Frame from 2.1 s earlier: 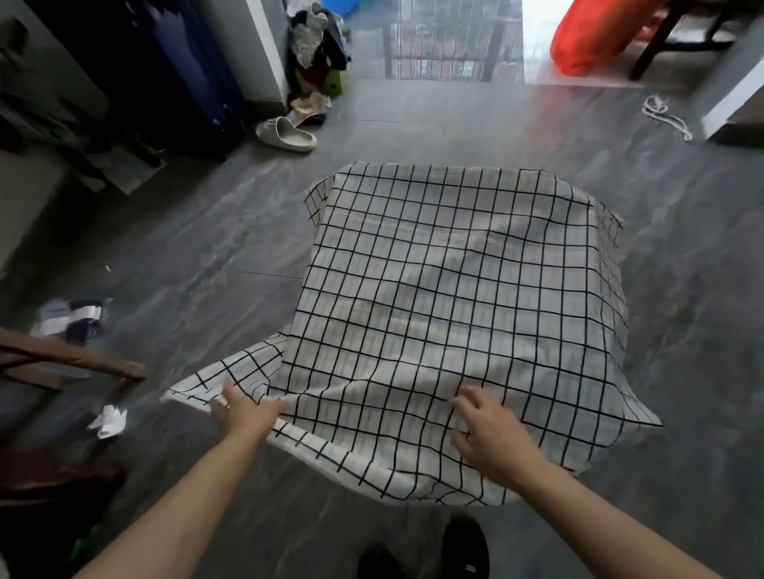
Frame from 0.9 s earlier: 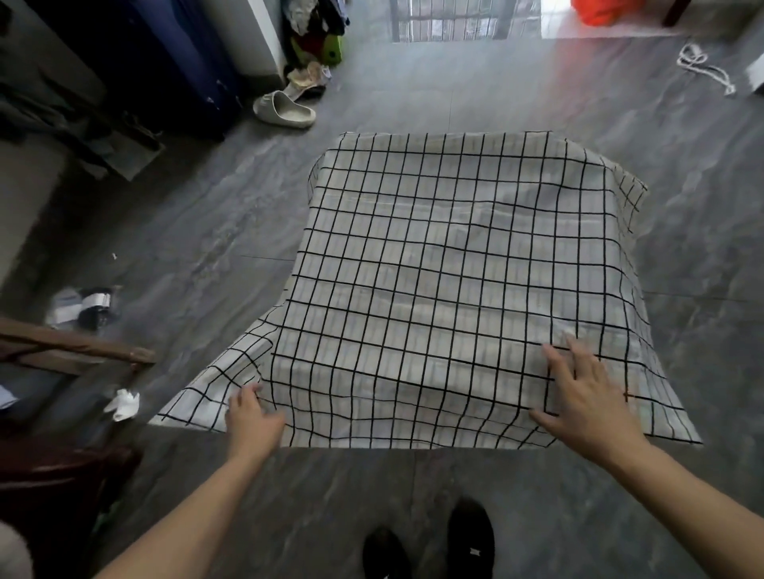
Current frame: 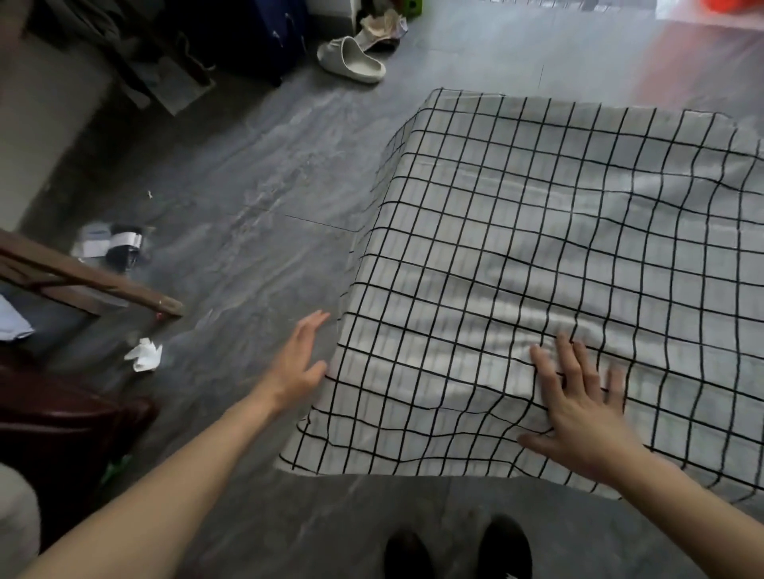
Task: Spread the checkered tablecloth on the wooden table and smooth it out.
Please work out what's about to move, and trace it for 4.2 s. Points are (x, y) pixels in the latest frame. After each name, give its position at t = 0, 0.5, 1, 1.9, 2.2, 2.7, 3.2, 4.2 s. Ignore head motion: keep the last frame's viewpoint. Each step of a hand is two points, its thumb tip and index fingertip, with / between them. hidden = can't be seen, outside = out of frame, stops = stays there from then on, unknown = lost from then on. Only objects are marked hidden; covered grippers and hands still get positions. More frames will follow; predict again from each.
white checkered tablecloth: (555, 281) (579, 260) (588, 279) (686, 279) (664, 258) (616, 242) (616, 224) (623, 171)
left hand: (331, 361)/(327, 313) (351, 359)/(411, 322) (438, 402)/(483, 332) (730, 389)/(739, 308) (739, 397)/(735, 286) outside/(752, 239) (713, 240)/(678, 222) (605, 181)/(559, 179)
right hand: (513, 434)/(539, 342) (596, 451)/(597, 363) outside outside outside outside (707, 118)/(695, 107) (747, 106)/(755, 103)

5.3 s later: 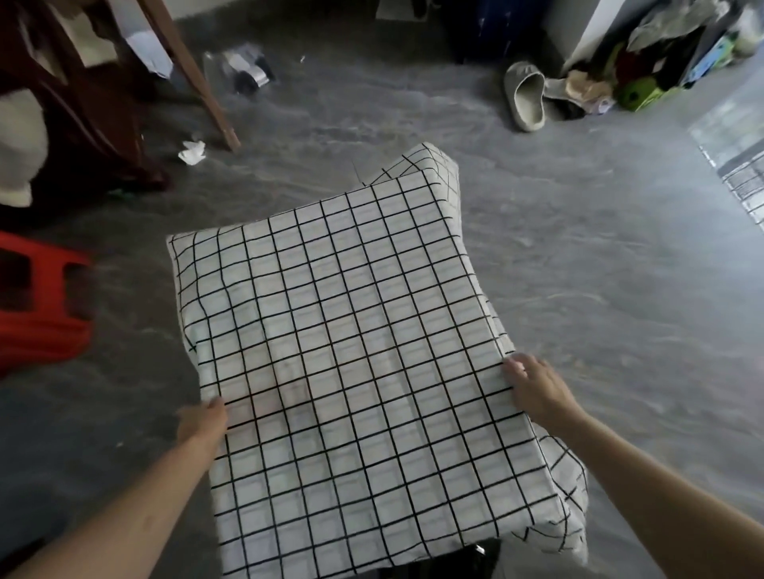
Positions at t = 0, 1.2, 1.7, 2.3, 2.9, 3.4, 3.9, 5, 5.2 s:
white checkered tablecloth: (358, 376) (328, 381) (331, 379) (355, 371) (352, 367) (351, 350) (361, 353) (363, 363) (363, 363)
left hand: (212, 403)/(191, 418) (156, 401)/(151, 414) (122, 418)/(102, 434) (262, 396)/(243, 370) outside/(356, 508) outside/(231, 520) outside/(231, 529) outside outside
right hand: (503, 359)/(508, 364) (464, 399)/(504, 366) (445, 431)/(493, 349) (454, 387)/(501, 365) (467, 554)/(453, 441) (542, 498)/(544, 430) (574, 506)/(560, 478) unknown

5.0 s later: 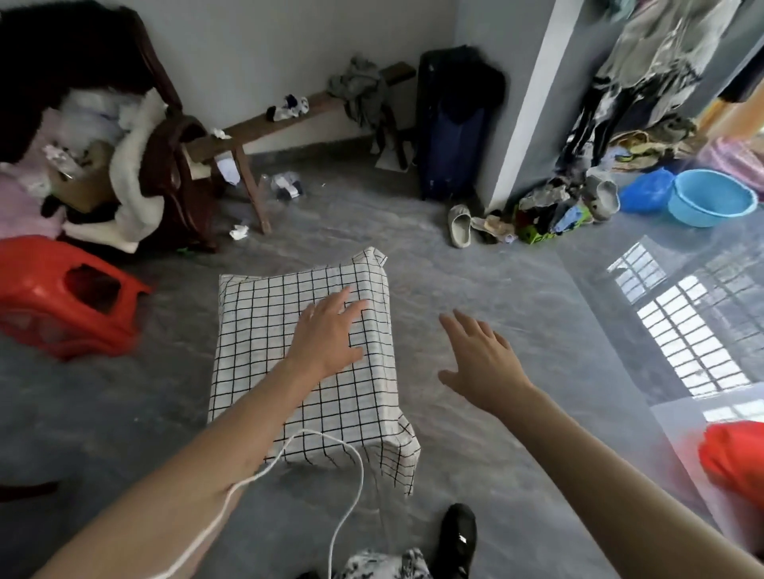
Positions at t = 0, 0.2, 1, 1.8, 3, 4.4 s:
white checkered tablecloth: (304, 358) (304, 358) (304, 358) (307, 362) (296, 371) (303, 375)
left hand: (367, 350)/(365, 296) (385, 328)/(376, 278) (318, 258)/(290, 230) (363, 303)/(329, 288) (342, 293)/(320, 278) (285, 318)/(237, 322)
right hand: (437, 372)/(442, 314) (453, 327)/(450, 273) (365, 223)/(335, 195) (374, 277)/(337, 253) (328, 268)/(327, 271) (238, 313)/(223, 303)

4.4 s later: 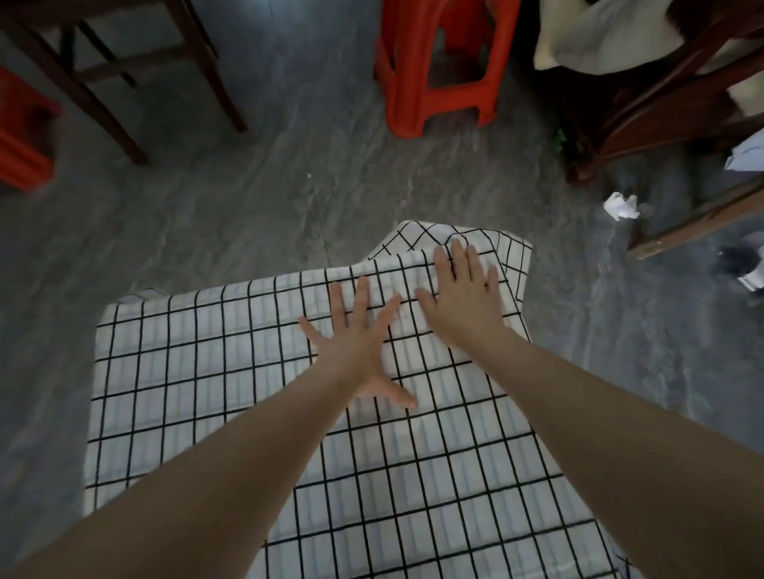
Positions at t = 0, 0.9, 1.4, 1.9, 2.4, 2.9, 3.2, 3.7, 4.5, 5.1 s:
white checkered tablecloth: (328, 430) (331, 429) (332, 436) (345, 468) (347, 465) (346, 448) (354, 447) (346, 467) (352, 453) (352, 457)
left hand: (415, 408)/(396, 293) (414, 407)/(395, 293) (415, 405)/(396, 294) (281, 460)/(275, 399) (148, 421)/(114, 379) (262, 384)/(263, 321) (160, 399)/(161, 344) outside/(288, 509) outside outside
right hand: (420, 287)/(441, 248) (481, 220)/(466, 246) (532, 308)/(526, 325) (343, 436)/(339, 378) (432, 367)/(443, 312) (345, 358)/(342, 297) (485, 331)/(496, 295) outside/(298, 489) outside/(621, 558) outside/(369, 530)

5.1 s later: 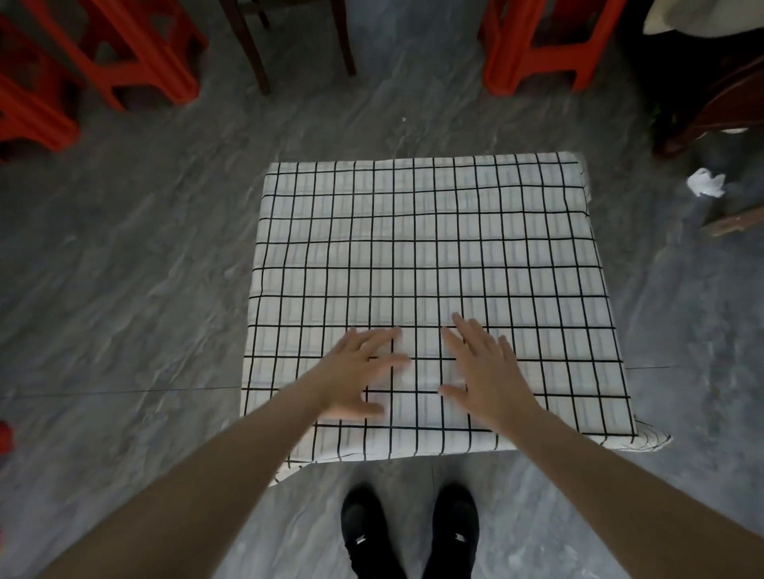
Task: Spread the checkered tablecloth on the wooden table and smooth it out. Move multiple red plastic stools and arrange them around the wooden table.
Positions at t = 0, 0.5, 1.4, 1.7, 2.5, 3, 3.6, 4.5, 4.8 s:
white checkered tablecloth: (430, 298) (429, 299) (425, 316) stops
left hand: (386, 409)/(409, 351) (257, 397)/(262, 318) (293, 316)/(313, 100) unknown
right hand: (437, 381)/(446, 322) (573, 388)/(613, 346) outside unknown

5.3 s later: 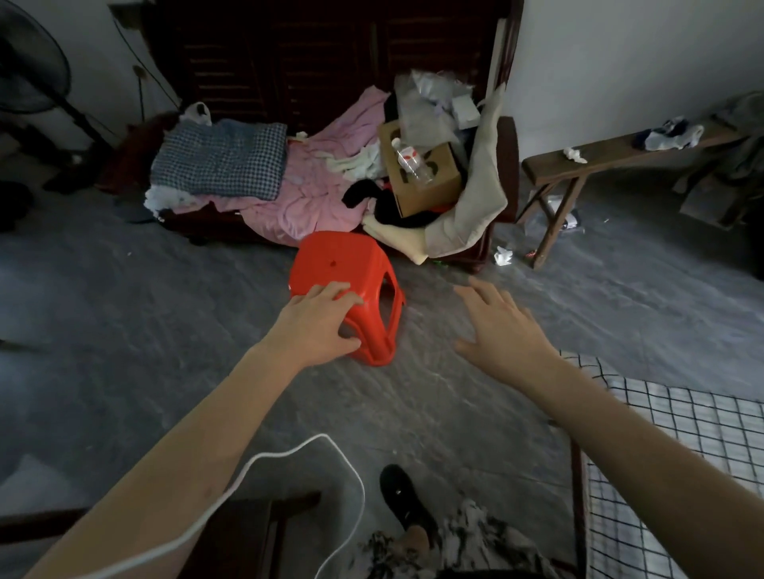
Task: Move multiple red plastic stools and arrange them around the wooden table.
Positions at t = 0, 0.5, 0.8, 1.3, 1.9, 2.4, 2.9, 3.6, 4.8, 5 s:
red plastic stool: (347, 289) (347, 289) (347, 289) (347, 289) (346, 288) (366, 293) (441, 283) (584, 269) (683, 289) (674, 299)
left hand: (360, 340)/(363, 297) (323, 262)/(324, 234) (308, 247)/(302, 230) (316, 269)/(309, 252) (318, 272)/(312, 252) (341, 271)/(337, 249) (418, 247)/(424, 219) (594, 219)/(612, 188) (719, 230)/(749, 227) (703, 245)/(733, 243)
right hand: (454, 341)/(457, 282) (394, 266)/(395, 228) (357, 245)/(365, 219) (345, 272)/(361, 251) (338, 277)/(360, 251) (359, 280)/(387, 255) (439, 265)/(485, 248) (617, 249)/(684, 247) (731, 269)/outside (714, 281)/(760, 291)

